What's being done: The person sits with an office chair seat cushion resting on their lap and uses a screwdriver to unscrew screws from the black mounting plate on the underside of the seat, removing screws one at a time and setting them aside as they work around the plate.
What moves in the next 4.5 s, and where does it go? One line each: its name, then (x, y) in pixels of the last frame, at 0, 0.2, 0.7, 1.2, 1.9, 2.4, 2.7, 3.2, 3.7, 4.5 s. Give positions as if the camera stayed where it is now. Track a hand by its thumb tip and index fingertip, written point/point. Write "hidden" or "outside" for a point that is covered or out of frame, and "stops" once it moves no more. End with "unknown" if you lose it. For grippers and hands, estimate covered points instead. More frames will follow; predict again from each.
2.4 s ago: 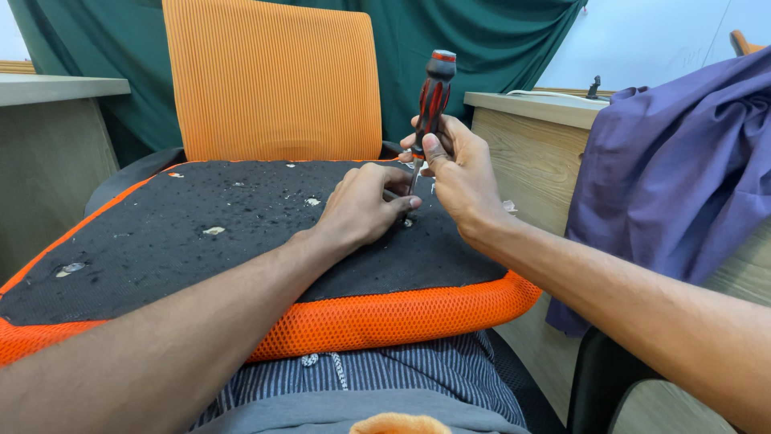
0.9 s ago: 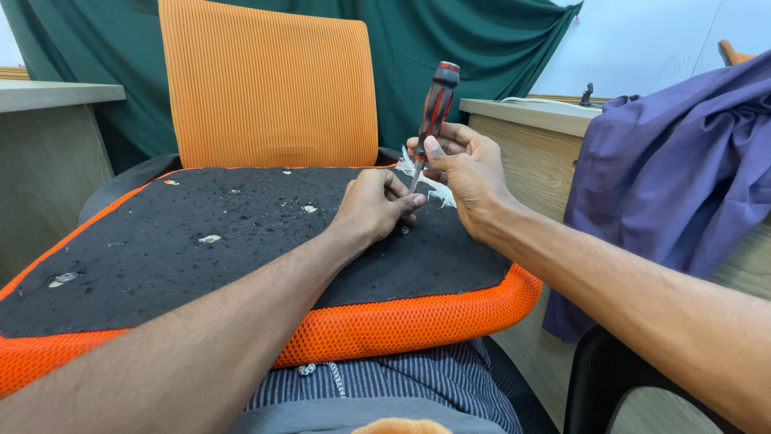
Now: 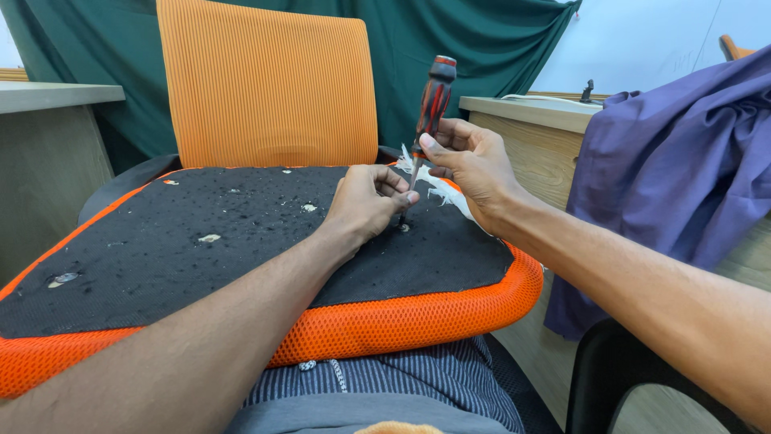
red and black screwdriver: (429, 123) (436, 123) (437, 124) (449, 129) (441, 122) (438, 124) (423, 121) (433, 123) (423, 121) (438, 123)
left hand: (417, 198)/(407, 197) (417, 195)/(412, 194) (421, 202)/(409, 196) (415, 205)/(425, 198) (416, 209)/(406, 202) (407, 213)/(409, 201) (409, 214)/(404, 207) (406, 209)/(403, 204) (411, 208)/(412, 206) (406, 199)/(416, 194)
right hand: (424, 139)/(420, 130) (421, 141)/(422, 127) (419, 142)/(418, 133) (425, 135)/(422, 139) (419, 139)/(417, 138) (428, 139)/(423, 123) (403, 145)/(409, 127) (422, 143)/(417, 127) (406, 146)/(409, 128) (433, 138)/(423, 129)

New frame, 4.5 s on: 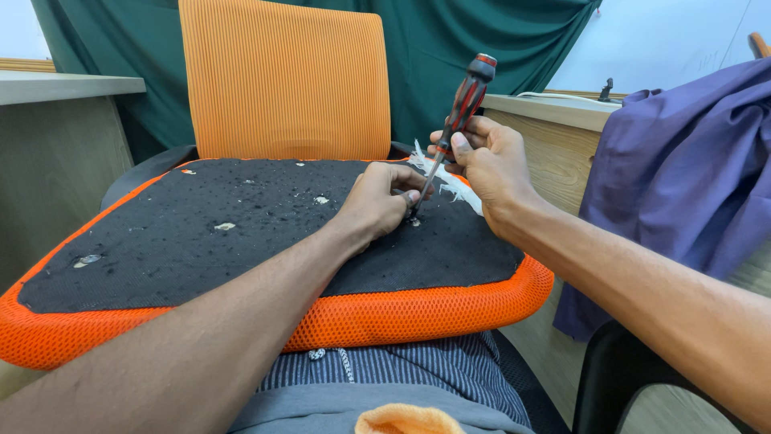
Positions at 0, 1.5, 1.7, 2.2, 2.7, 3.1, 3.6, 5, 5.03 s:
left hand: (421, 195)/(432, 191) (425, 193)/(423, 197) (427, 193)/(424, 197) (425, 193)/(424, 198) (421, 191)/(422, 195) (422, 190)/(424, 196) (419, 189)/(424, 195) (416, 220)/(420, 198) (416, 220)/(420, 198)
right hand: (452, 135)/(441, 125) (443, 130)/(445, 126) (445, 135)/(446, 124) (441, 131)/(449, 123) (440, 129)/(442, 116) (435, 132)/(440, 112) (438, 131)/(438, 120) (445, 126)/(448, 123) (444, 127)/(448, 122)

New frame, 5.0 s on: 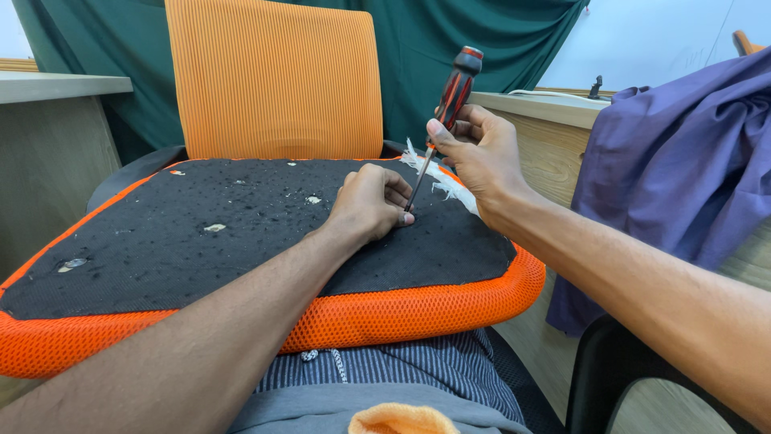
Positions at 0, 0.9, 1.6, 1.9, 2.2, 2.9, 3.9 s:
right hand: (433, 126)/(436, 122) (431, 124)/(436, 125) (435, 126)/(440, 110) (442, 125)/(437, 107) (438, 120)/(439, 107) (445, 115)/(439, 110) (443, 119)/(438, 102)

